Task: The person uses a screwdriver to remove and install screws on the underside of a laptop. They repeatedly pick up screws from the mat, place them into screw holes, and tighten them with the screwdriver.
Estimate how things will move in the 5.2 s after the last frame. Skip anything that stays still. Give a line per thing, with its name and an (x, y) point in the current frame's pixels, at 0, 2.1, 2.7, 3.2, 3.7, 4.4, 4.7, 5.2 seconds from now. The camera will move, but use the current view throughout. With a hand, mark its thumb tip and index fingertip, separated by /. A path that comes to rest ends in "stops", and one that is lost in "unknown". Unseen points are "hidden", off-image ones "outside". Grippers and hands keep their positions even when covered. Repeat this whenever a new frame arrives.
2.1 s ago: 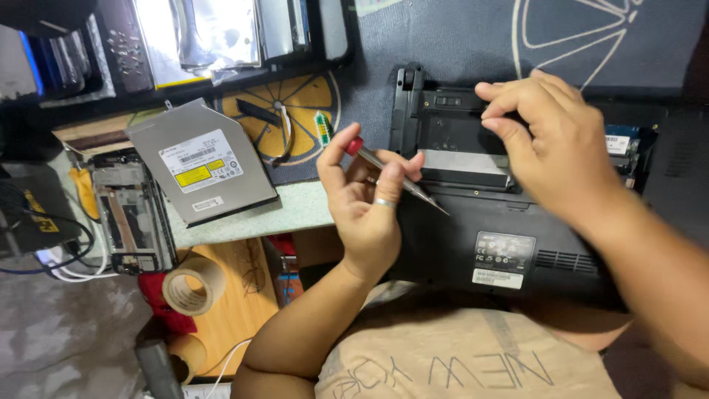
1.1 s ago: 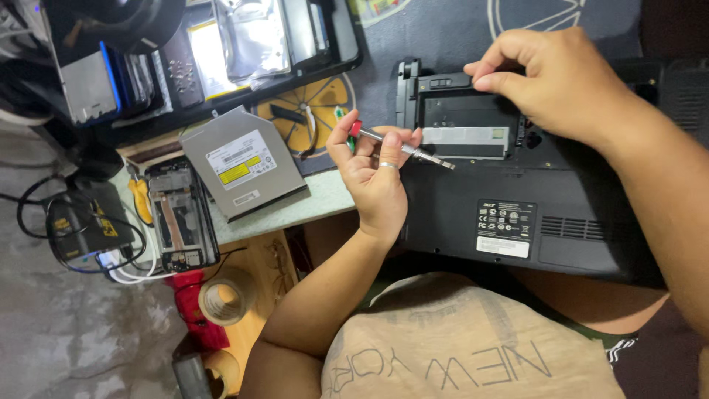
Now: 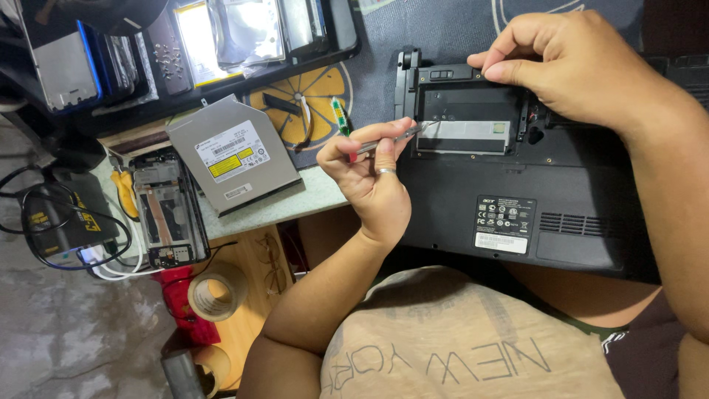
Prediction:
silver screwdriver with red cap: (381, 141) (403, 152) (415, 151) (422, 151) (407, 153) (400, 146) (393, 145) (360, 137)
left hand: (387, 138)/(357, 144) (405, 151)/(373, 140) (424, 150)/(390, 128) (432, 153)/(400, 131) (422, 151)/(383, 134) (414, 143)/(376, 128) (408, 144)/(364, 129) (379, 126)/(337, 115)

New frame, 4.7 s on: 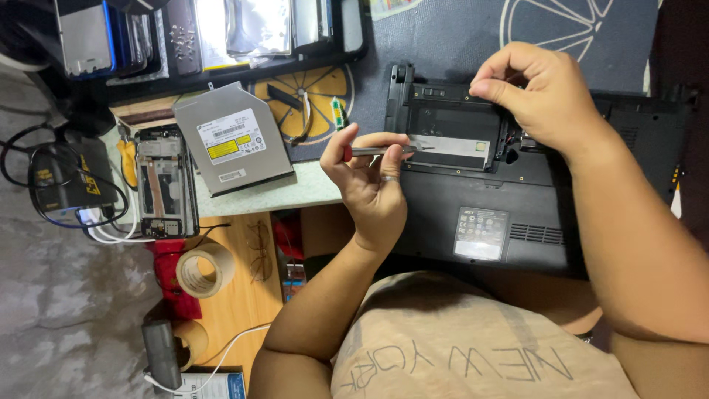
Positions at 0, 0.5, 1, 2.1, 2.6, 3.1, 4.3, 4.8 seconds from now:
silver screwdriver with red cap: (382, 150) (350, 137) (347, 153) (380, 141) (384, 143) (385, 160) (424, 225) (443, 229)
left hand: (398, 150)/(355, 130) (372, 129)/(329, 113) (370, 149)/(313, 136) (393, 137)/(343, 110) (399, 138)/(349, 114) (405, 158)/(358, 140) (449, 218)/(416, 231) (468, 221)/(448, 230)
right hand: (476, 87)/(480, 86) (478, 74)/(485, 77) (477, 70)/(481, 74) (536, 37)/(528, 39) unknown

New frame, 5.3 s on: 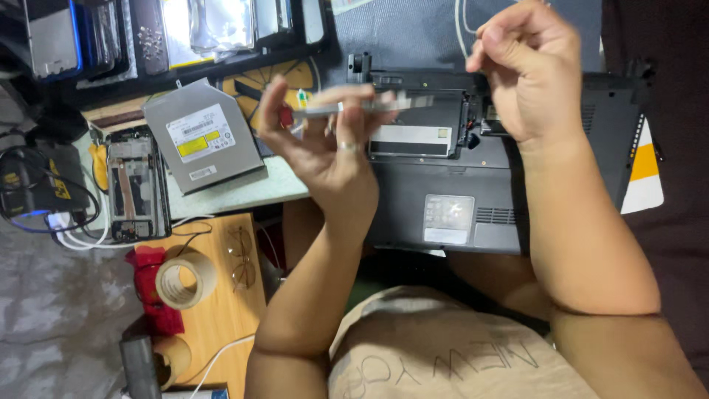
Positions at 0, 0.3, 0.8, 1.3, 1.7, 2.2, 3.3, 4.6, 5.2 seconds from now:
silver screwdriver with red cap: (354, 107) (413, 61) (440, 67) (414, 67) (402, 66) (401, 67) (439, 166) hidden hidden
black laptop: (493, 161) (493, 161) (493, 161) (493, 161) (493, 161) (493, 161) (500, 147) (500, 151) (496, 157)
left hand: (354, 111)/(297, 91) (431, 55)/(377, 50) (449, 74)/(405, 86) (430, 71)/(361, 45) (418, 70)/(354, 59) (416, 71)/(352, 61) (454, 167)/(463, 157) (471, 165)/(490, 141) (482, 168)/(510, 153)
right hand: (491, 24)/(494, 36) (536, 17)/(526, 30) (522, 23)/(514, 39) (491, 37)/(484, 42) (477, 44)/(472, 47) (489, 30)/(476, 39) (442, 73)/(470, 77) stops

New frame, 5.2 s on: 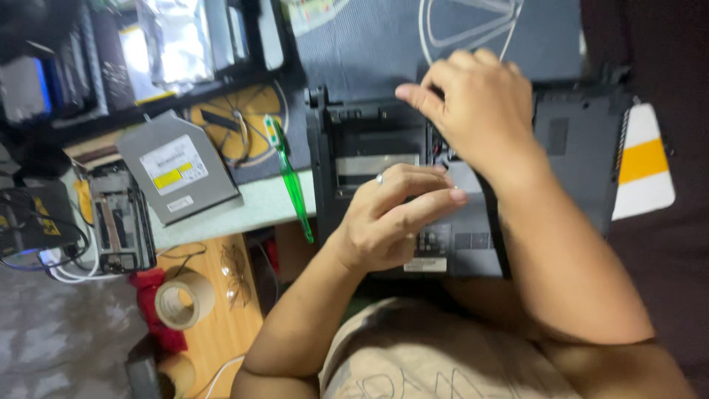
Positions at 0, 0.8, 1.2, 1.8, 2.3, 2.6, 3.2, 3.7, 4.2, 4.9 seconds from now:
silver screwdriver with red cap: hidden hidden (408, 190) (315, 132) (317, 133) (321, 131) (314, 124) (310, 136) (314, 136) (312, 129)
tiny black screw: hidden hidden hidden (383, 119) (385, 125) (429, 46) outside outside hidden hidden
left hand: (438, 208)/(461, 197) (436, 202)/(437, 183) (411, 194)/(395, 190) (301, 135)/(257, 124) (305, 133)/(262, 121) (312, 125)/(268, 113) (304, 124)/(262, 111) (302, 128)/(261, 114) (311, 130)/(266, 113) (313, 129)/(267, 109)
right hand: (399, 95)/(433, 95) (398, 95)/(431, 94) (397, 95)/(431, 94) (405, 128)/(396, 105) (390, 128)/(388, 117) (430, 45)/(432, 35) outside outside outside outside

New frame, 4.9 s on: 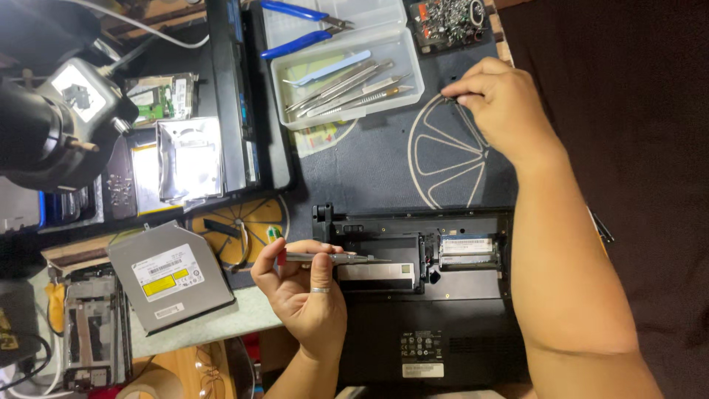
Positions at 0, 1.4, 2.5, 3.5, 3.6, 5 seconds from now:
right hand: (457, 99)/(444, 89) (476, 89)/(467, 82) (460, 92)/(459, 86) (466, 102)/(472, 93) (461, 105)/(468, 96) (450, 102)/(463, 101)

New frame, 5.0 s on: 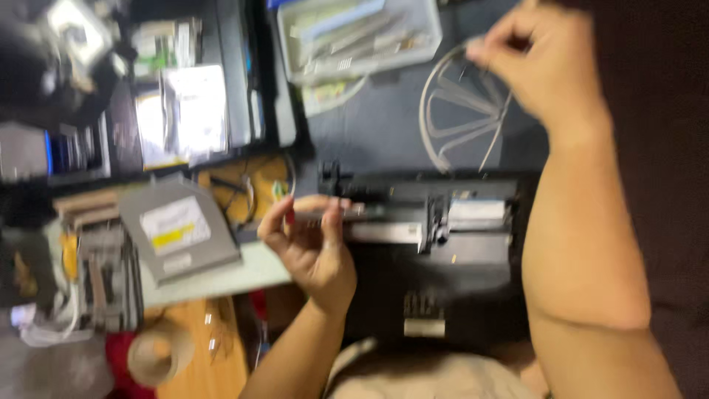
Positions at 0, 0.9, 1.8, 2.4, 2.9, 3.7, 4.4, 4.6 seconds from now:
silver screwdriver with red cap: (330, 215) (370, 246) (336, 248) (342, 254) hidden hidden hidden hidden
left hand: (336, 214)/(291, 200) (374, 237)/(360, 237) (345, 236)/(322, 244) (353, 239)/(337, 246) (359, 242)/(365, 236) (383, 241)/(389, 237) (364, 240)/(360, 237) (363, 238)/(356, 231)
right hand: (471, 55)/(485, 53) (438, 231)/(430, 208) (436, 231)/(429, 209) (436, 232)/(429, 210) (430, 234)/(424, 210) (373, 226)/(368, 218) (371, 229)/(372, 220) (369, 233)/(371, 224)

